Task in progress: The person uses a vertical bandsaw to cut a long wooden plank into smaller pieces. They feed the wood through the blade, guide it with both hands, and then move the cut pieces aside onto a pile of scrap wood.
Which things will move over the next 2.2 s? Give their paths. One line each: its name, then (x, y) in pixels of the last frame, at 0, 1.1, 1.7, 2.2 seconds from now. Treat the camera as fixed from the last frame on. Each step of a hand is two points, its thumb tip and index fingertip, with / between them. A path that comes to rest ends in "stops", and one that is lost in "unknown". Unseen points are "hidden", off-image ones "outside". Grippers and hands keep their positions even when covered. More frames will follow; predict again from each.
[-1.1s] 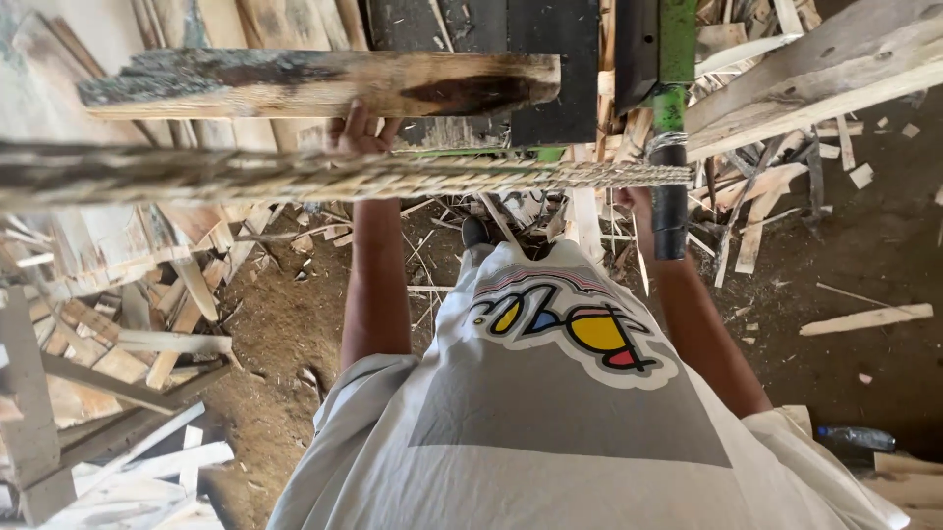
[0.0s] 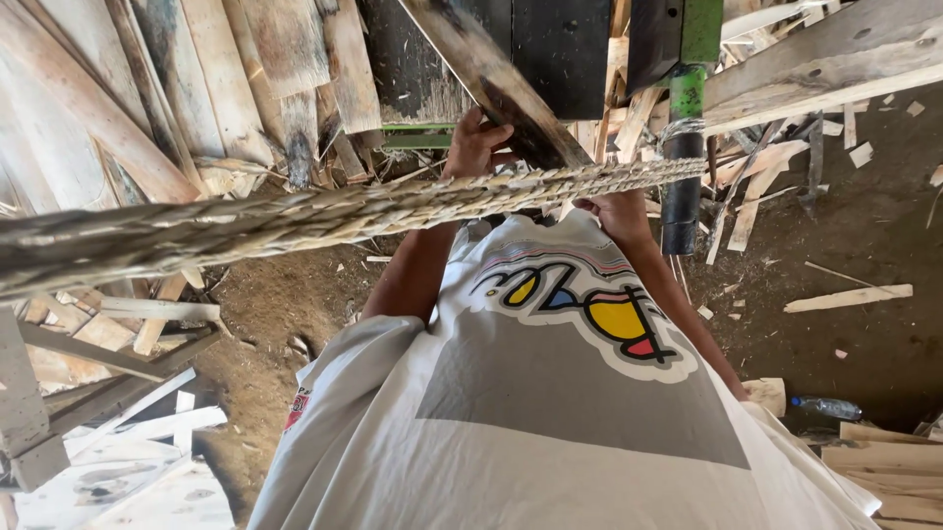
wooden plank with dark bark edge: (474, 62) (493, 61) (509, 93) (497, 90)
left hand: (508, 123)/(507, 105) (495, 96)/(494, 99) (505, 112)/(506, 111) (493, 121)/(494, 110)
right hand: (582, 201)/(578, 200) (556, 197)/(566, 194) (556, 163)/(551, 161) (614, 142)/(607, 147)

